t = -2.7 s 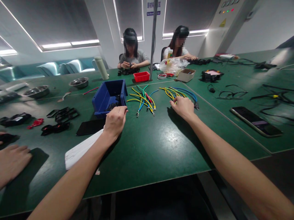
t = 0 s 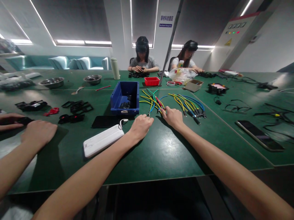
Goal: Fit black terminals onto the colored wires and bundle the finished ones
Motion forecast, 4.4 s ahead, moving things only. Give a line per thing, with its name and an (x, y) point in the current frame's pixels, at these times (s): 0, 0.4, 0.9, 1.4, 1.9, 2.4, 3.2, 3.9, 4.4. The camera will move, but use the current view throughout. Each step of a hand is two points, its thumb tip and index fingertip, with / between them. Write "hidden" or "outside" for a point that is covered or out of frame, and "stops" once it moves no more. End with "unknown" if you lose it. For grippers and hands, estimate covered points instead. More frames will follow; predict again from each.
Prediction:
yellow wire with metal ring lugs: (153, 101) (153, 101) (153, 101) (153, 101) (152, 101) (153, 99) (154, 99) (161, 95) (171, 96)
left hand: (147, 124)/(151, 125) (148, 124)/(151, 125) (150, 123)/(150, 123) (148, 121)/(146, 120) (148, 122)/(148, 120) (151, 123)/(151, 122) (151, 123)/(153, 122) stops
right hand: (162, 110)/(166, 111) (158, 109)/(163, 110) (161, 107)/(163, 109) (161, 107)/(163, 109) (162, 106)/(163, 108) (163, 105)/(164, 107) (162, 107)/(163, 108) (167, 108)/(167, 110) (167, 109)/(168, 110)

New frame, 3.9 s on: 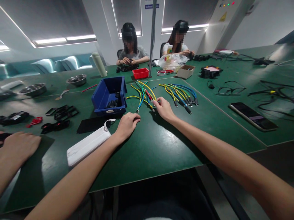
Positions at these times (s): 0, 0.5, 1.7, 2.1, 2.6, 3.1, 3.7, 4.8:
yellow wire with metal ring lugs: (148, 88) (159, 88) (173, 89) (173, 90) (173, 91) (173, 90) (177, 98) (173, 99)
right hand: (154, 102)/(155, 104) (155, 102)/(156, 104) (152, 103)/(156, 105) (151, 104)/(156, 105) (149, 105)/(154, 107) (150, 104)/(155, 105) (149, 109)/(153, 110) (149, 111)/(152, 111)

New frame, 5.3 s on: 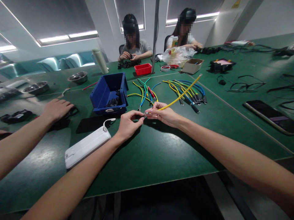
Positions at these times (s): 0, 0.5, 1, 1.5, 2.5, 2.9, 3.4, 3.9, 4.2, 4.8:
yellow wire with metal ring lugs: (180, 97) (180, 96) (181, 97) (183, 97) (183, 96) (184, 96) (185, 98) stops
left hand: (145, 119)/(145, 116) (144, 118)/(144, 115) (145, 119)/(144, 116) (137, 122)/(144, 117) (141, 119)/(145, 118) (142, 119)/(144, 119) (142, 119)/(143, 120) (141, 119)/(143, 120) (142, 119)/(144, 118) (143, 117)/(145, 113)

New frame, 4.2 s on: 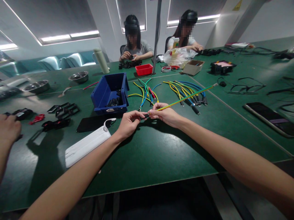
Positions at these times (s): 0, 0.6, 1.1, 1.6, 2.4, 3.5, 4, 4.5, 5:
left hand: (143, 119)/(145, 119) (144, 117)/(145, 113) (145, 117)/(146, 112) (145, 118)/(147, 113) stops

